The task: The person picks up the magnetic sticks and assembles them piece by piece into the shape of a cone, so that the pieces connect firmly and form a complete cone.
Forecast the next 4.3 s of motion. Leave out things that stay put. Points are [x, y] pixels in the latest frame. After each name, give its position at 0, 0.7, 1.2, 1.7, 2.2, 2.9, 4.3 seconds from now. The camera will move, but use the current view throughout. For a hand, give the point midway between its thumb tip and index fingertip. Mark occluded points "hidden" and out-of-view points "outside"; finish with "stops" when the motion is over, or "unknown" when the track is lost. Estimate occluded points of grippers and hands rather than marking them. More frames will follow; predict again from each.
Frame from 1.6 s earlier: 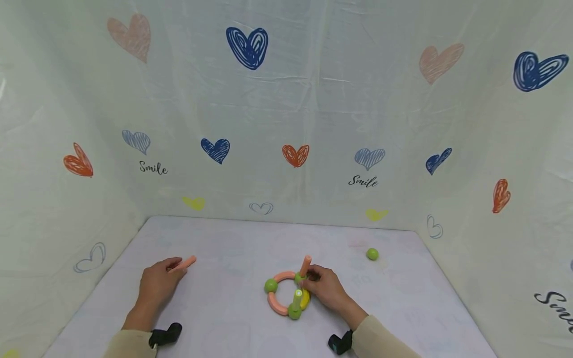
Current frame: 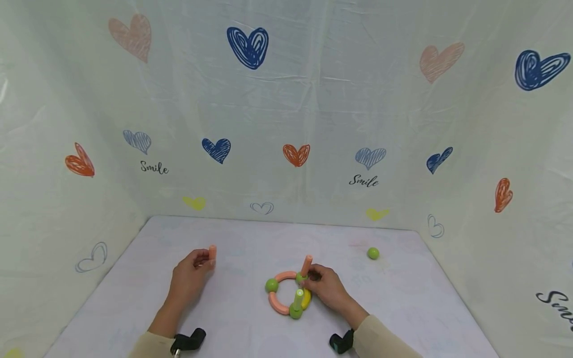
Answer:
straight pink magnetic stick: [212, 256] [263, 265] [273, 271] [277, 272] [277, 272] [276, 273] [276, 283]
left hand: [206, 260] [259, 269] [272, 274] [274, 282] [275, 282] [273, 284] [274, 293]
right hand: [298, 280] [298, 282] [298, 282] [298, 281] [298, 282] [314, 270] [375, 252]

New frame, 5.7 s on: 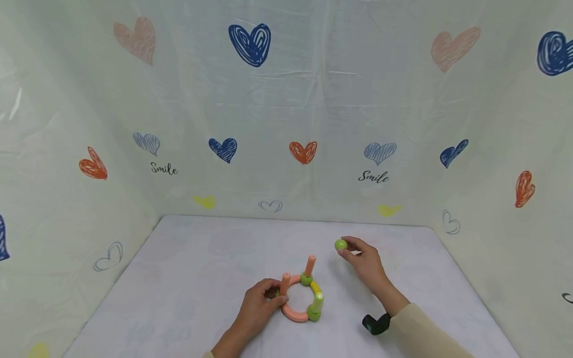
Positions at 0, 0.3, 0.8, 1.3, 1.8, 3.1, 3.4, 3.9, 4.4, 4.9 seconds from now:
green magnetic ball: [341, 245] [324, 248] [314, 253] [313, 253] [303, 260] [300, 267] stops
light green magnetic stick: [318, 302] [318, 302] [318, 302] [318, 302] [318, 302] [318, 302] [318, 302] [318, 302] [315, 299] [310, 288]
left hand: [284, 296] [283, 296] [284, 296] [285, 292] [289, 290] [288, 290] [289, 286] [291, 265] [305, 269] [304, 271]
right hand: [339, 246] [321, 249] [311, 255] [309, 255] [299, 263] [295, 269] [300, 267] [319, 293] [313, 302] [307, 291]

